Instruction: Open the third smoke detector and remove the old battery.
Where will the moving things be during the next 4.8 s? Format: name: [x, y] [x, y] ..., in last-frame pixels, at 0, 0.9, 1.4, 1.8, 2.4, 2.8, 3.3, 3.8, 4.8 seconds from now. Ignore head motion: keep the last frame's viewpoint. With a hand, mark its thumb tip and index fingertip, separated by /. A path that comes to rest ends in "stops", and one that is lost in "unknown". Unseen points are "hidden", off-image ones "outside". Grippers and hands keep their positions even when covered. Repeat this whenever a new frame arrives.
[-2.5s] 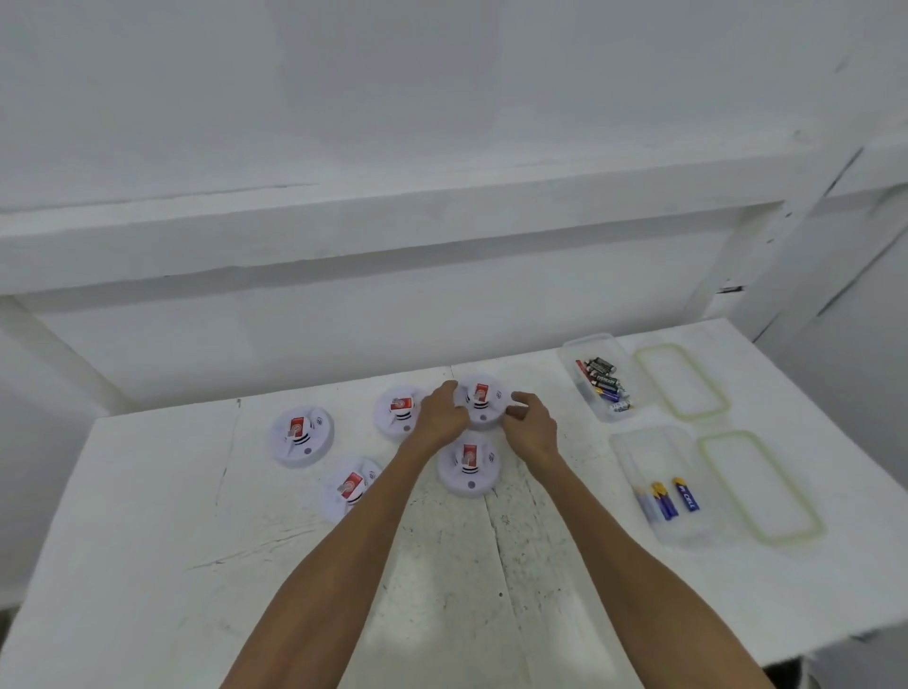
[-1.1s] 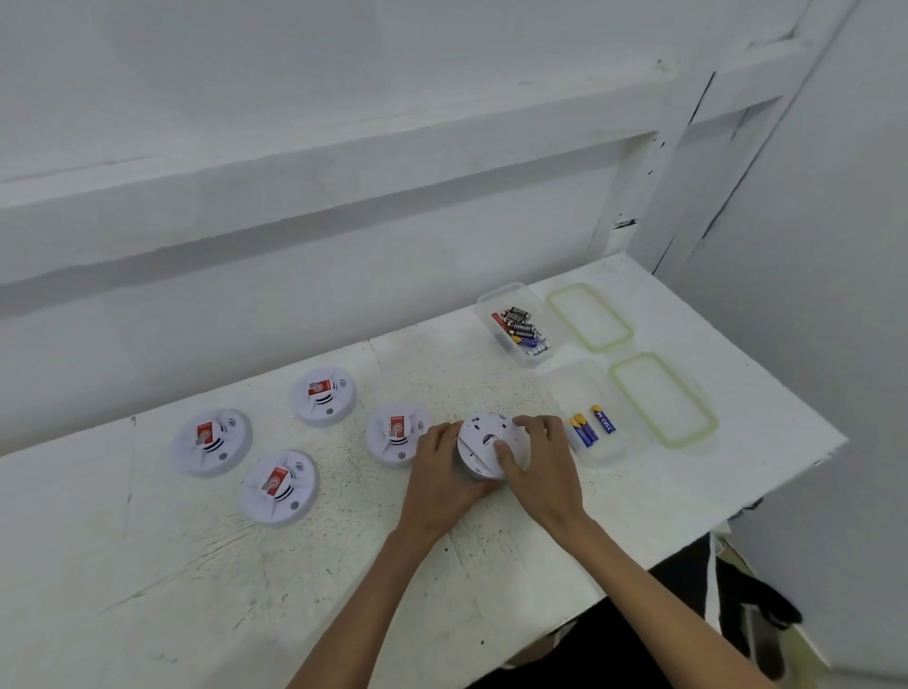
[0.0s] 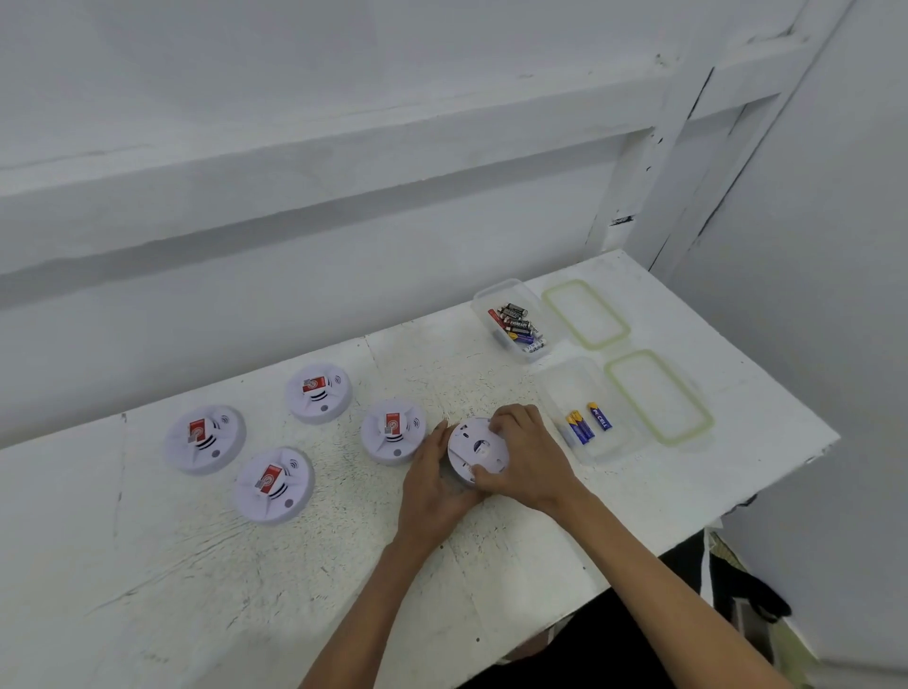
white detector back cover plate: [480, 446] [473, 447] [474, 448] [477, 450] [504, 392] [510, 411] [507, 414] stops
left hand: [493, 488]/[445, 430] [486, 480]/[445, 426] [502, 485]/[460, 421] [502, 482]/[452, 428] [496, 487]/[467, 427] [502, 478]/[451, 422] [502, 476]/[462, 424] [498, 476]/[460, 427] [510, 500]/[474, 429]
right hand: [470, 471]/[493, 434] [470, 484]/[477, 428] [477, 473]/[489, 429] [474, 475]/[489, 427] [499, 403]/[510, 400] [515, 429]/[528, 387] [496, 412]/[499, 410] [505, 428]/[495, 448] [491, 427]/[504, 450]

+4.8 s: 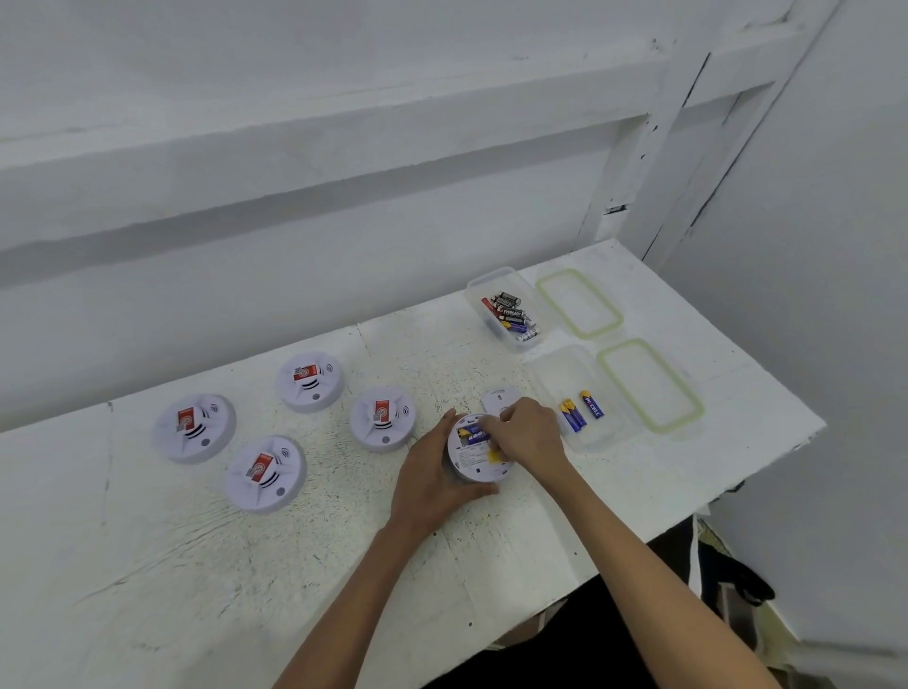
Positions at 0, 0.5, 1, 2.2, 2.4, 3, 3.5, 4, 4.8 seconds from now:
blue and yellow battery: [475, 438] [502, 413] [584, 406] stops
blue and yellow battery: [472, 429] [472, 429] [472, 429] [470, 428] [474, 430] [483, 434] [490, 437] [587, 392] [581, 405]
left hand: [502, 487]/[466, 416] [500, 486]/[465, 416] [501, 487]/[459, 414] [506, 481]/[457, 396] [493, 473]/[450, 394] [496, 480]/[461, 414] stops
right hand: [483, 414]/[496, 438] [508, 411]/[513, 414] [602, 419]/[590, 414] [468, 429]/[471, 418] [467, 420]/[467, 418] [481, 428]/[494, 427] [479, 428]/[489, 428] [577, 386]/[583, 386] [599, 410]/[587, 411]

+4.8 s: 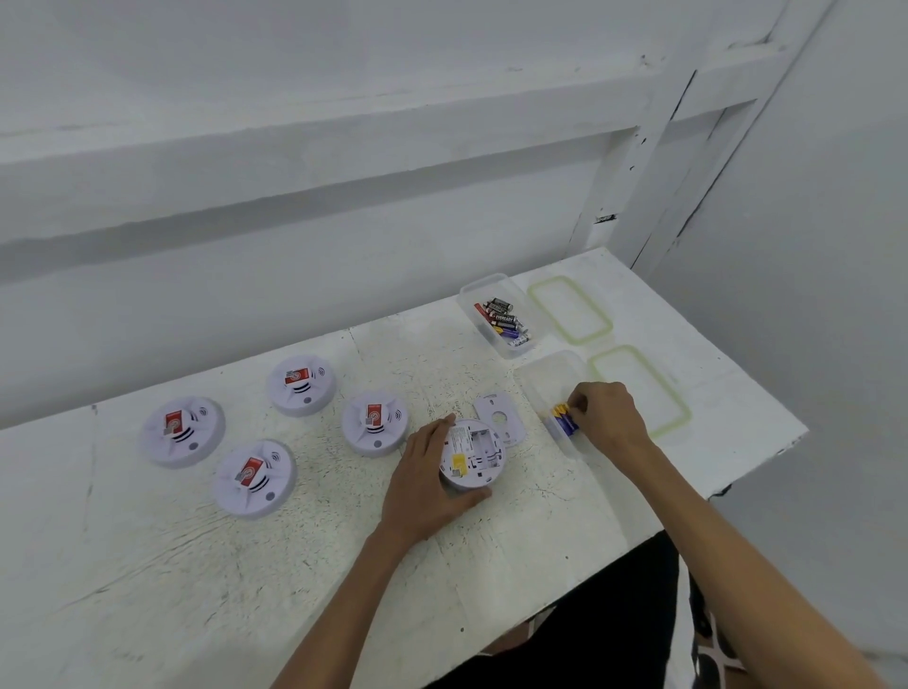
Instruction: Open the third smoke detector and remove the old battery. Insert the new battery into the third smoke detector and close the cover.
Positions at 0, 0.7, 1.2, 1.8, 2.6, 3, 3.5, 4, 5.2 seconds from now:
round white smoke detector: [471, 453] [470, 447] [465, 429] [463, 421] [465, 418] [462, 423] [461, 425] [459, 423] [461, 416]
black and silver battery: hidden hidden hidden hidden [495, 325] [481, 395] [477, 419] stops
left hand: [492, 489]/[451, 417] [487, 479]/[443, 412] [482, 460]/[431, 405] [479, 449]/[433, 406] [479, 445]/[432, 403] [478, 450]/[434, 409] [479, 451]/[434, 411] [478, 453]/[430, 412] [474, 443]/[425, 403]
right hand: [590, 414]/[578, 416] [584, 401]/[581, 410] [547, 339]/[542, 341] [512, 329]/[507, 310] [487, 333]/[487, 316] [471, 403]/[475, 388] [479, 405]/[475, 404] [484, 433]/[487, 419] [510, 327]/[509, 311]

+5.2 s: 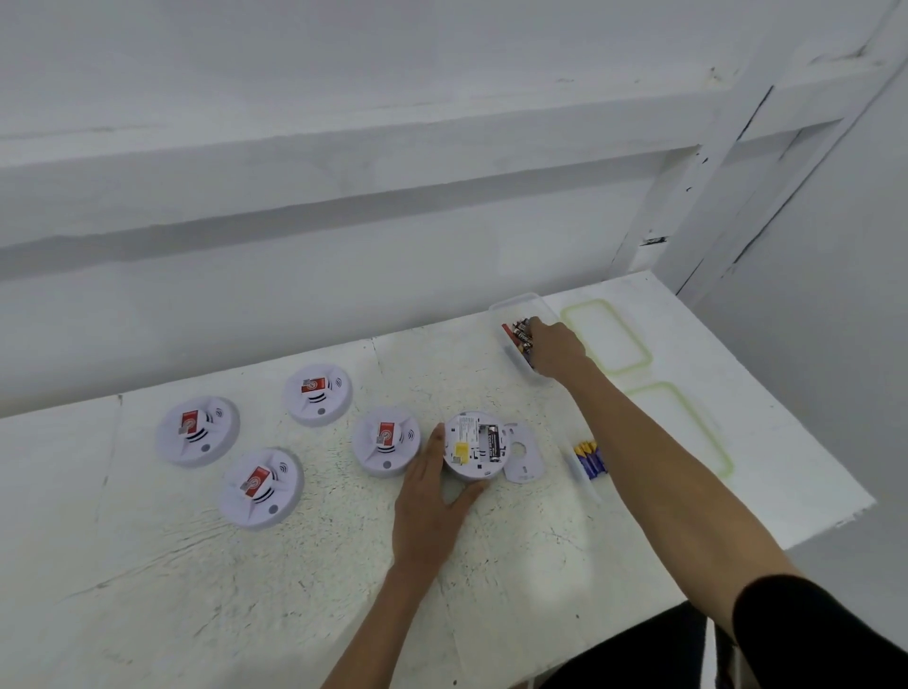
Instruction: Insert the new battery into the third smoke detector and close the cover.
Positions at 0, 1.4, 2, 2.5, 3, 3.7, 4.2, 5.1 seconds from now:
round white smoke detector: [475, 446] [472, 451] [473, 452] [473, 453] [467, 453] [459, 451] [468, 465] [473, 467]
white detector back cover plate: [522, 452] [522, 452] [522, 452] [522, 452] [510, 464] [514, 476] [465, 488] [471, 484]
black and silver battery: [528, 332] [502, 470] [483, 450] [475, 452] [475, 452] [475, 452] hidden hidden
left hand: [487, 477]/[440, 427] [489, 482]/[442, 432] [484, 485]/[437, 436] [487, 485]/[440, 432] [487, 489]/[431, 438] [482, 482]/[419, 430] [493, 500]/[429, 430] [494, 499]/[443, 434]
right hand: [538, 351]/[538, 334] [481, 466]/[481, 457] [481, 465]/[495, 431] [515, 451]/[508, 430] [506, 466]/[526, 431] [495, 471]/[535, 443] [466, 483]/[482, 413] [488, 482]/[480, 409]

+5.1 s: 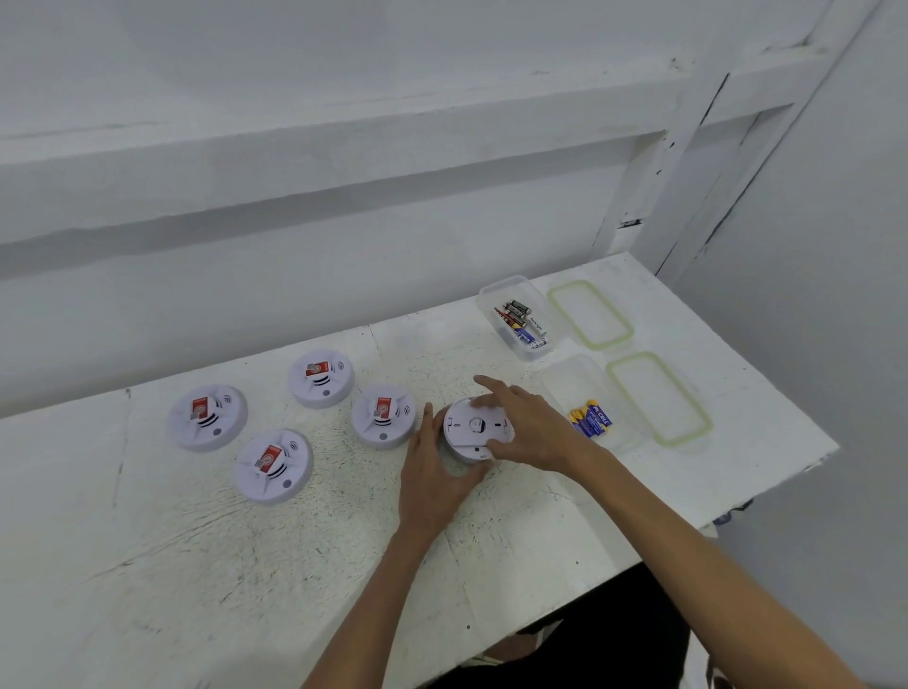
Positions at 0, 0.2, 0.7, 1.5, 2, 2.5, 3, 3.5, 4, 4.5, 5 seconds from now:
round white smoke detector: [474, 432] [474, 432] [473, 431] [474, 429] [473, 432] [473, 431] [477, 431] [475, 430] [476, 429] [480, 419] [484, 411]
left hand: [496, 459]/[445, 404] [496, 459]/[440, 402] [496, 456]/[452, 416] [495, 458]/[451, 414] [497, 460]/[454, 406] [492, 465]/[454, 410] [510, 468]/[456, 386] [502, 457]/[452, 390] [506, 456]/[456, 388] [469, 430]/[453, 398] [468, 423]/[459, 395]
right hand: [489, 446]/[478, 380] [484, 444]/[478, 382] [476, 443]/[476, 406] [470, 445]/[477, 410] [462, 444]/[476, 412] [459, 442]/[478, 413] [468, 451]/[470, 408] [461, 450]/[484, 406] [502, 444]/[487, 391] [501, 440]/[495, 410] [505, 418]/[507, 402]

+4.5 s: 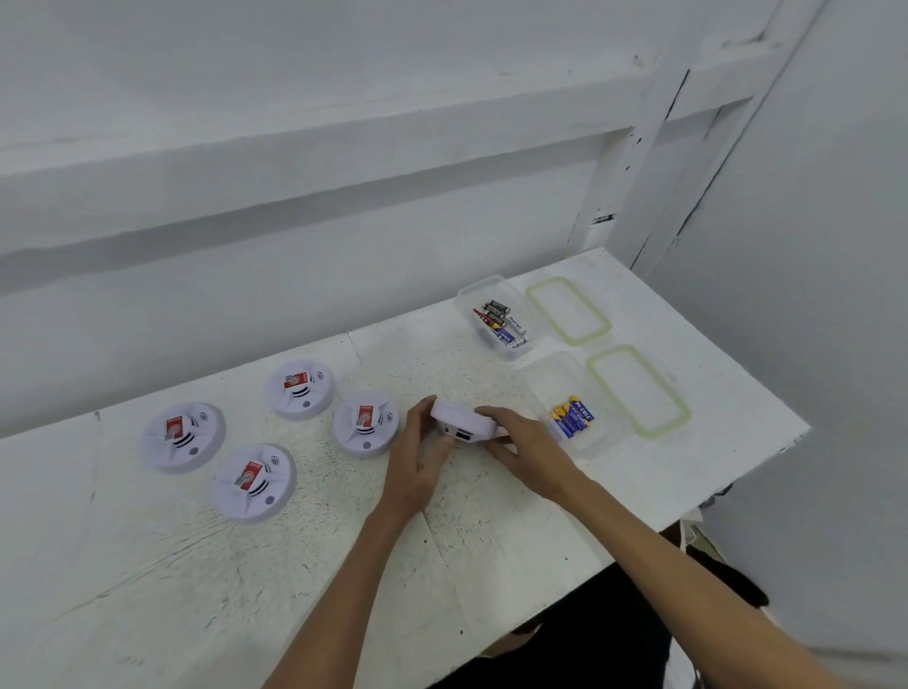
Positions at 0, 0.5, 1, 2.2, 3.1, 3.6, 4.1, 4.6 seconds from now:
round white smoke detector: [464, 422] [467, 413] [474, 404] [458, 408] stops
left hand: [453, 434]/[436, 402] [452, 427]/[441, 399] [452, 427]/[445, 422] [454, 426]/[428, 387] [468, 421]/[427, 384] [467, 425]/[430, 386] [467, 426]/[427, 387] [441, 412]/[429, 386]
right hand: [485, 442]/[478, 412] [488, 419]/[490, 403] [497, 404]/[498, 392] [477, 395]/[472, 389] [484, 396]/[475, 379] stops

